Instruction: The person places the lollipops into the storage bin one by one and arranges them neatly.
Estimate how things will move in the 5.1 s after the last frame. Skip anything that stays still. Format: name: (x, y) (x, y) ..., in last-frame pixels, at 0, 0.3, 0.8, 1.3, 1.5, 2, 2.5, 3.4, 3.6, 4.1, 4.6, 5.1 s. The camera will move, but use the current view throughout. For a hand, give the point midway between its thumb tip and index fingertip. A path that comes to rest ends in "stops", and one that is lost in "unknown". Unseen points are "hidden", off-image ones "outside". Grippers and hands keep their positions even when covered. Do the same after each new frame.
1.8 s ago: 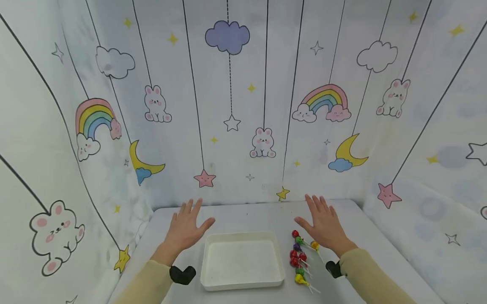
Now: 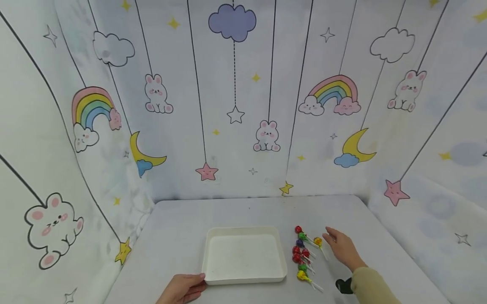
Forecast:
yellow lollipop: (318, 241) (318, 241) (316, 240) (317, 240) (319, 239) (317, 224) (267, 222) (224, 242) (224, 241) stops
right hand: (326, 233) (322, 238) (320, 241) (320, 241) (322, 239) (319, 226) (268, 225) (225, 242) (225, 242) (225, 241) (226, 240) (227, 237)

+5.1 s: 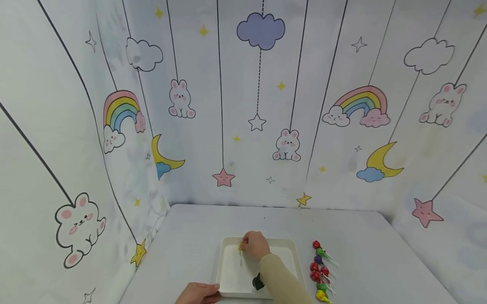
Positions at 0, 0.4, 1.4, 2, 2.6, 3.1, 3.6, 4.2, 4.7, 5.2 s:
red lollipop: (316, 245) (316, 245) (316, 244) (317, 243) (313, 229) (287, 227) (257, 243) (251, 249) stops
right hand: (243, 246) (257, 235) (317, 244) (318, 243) (314, 229) (288, 226) (256, 242) (251, 249) stops

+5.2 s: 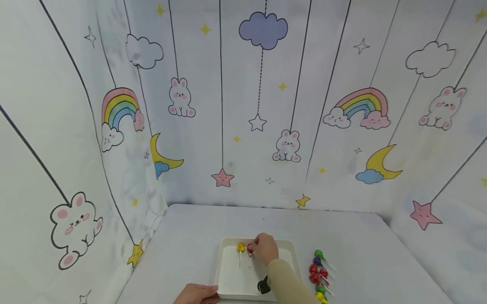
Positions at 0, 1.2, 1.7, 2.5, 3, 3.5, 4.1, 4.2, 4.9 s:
green lollipop: (318, 254) (318, 254) (318, 253) (317, 243) (298, 227) (269, 240) (260, 250) stops
right hand: (253, 247) (323, 251) (320, 254) (319, 244) (300, 229) (271, 240) (261, 250) stops

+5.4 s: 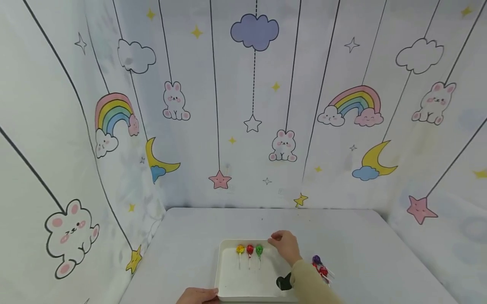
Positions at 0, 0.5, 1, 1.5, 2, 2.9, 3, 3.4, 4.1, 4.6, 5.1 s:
purple lollipop: (316, 259) (316, 259) (316, 259) (315, 259) (315, 246) (277, 238) (273, 239) (268, 248) stops
right hand: (273, 241) (324, 232) (319, 258) (318, 262) (319, 248) (279, 238) (276, 240) (270, 249) stops

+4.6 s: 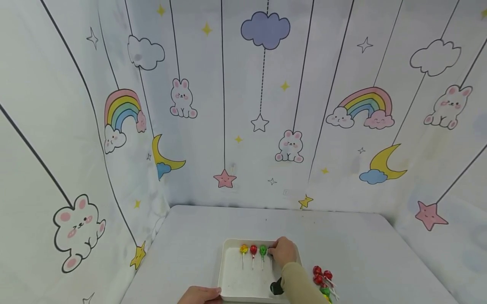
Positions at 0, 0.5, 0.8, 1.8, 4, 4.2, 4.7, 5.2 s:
red lollipop: (327, 274) (327, 274) (327, 274) (327, 274) (301, 244) (289, 243) (281, 251) (280, 251)
right hand: (273, 252) (275, 250) (282, 246) (336, 255) (304, 244) (292, 242) (281, 252) (282, 252)

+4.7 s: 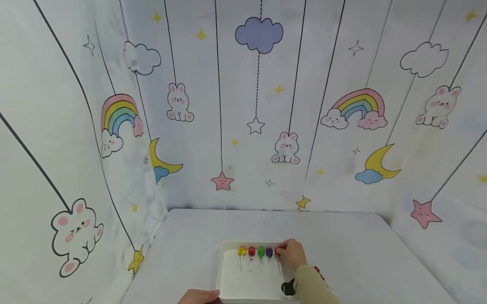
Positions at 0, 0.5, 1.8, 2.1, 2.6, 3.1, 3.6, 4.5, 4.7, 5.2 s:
red lollipop: (316, 269) (316, 269) (316, 269) (316, 269) (316, 269) (316, 269) (315, 271) (315, 255) (310, 253) (276, 249)
right hand: (279, 253) (280, 253) (286, 246) (304, 240) (329, 246) (316, 268) (315, 272) (317, 257) (312, 254) (277, 251)

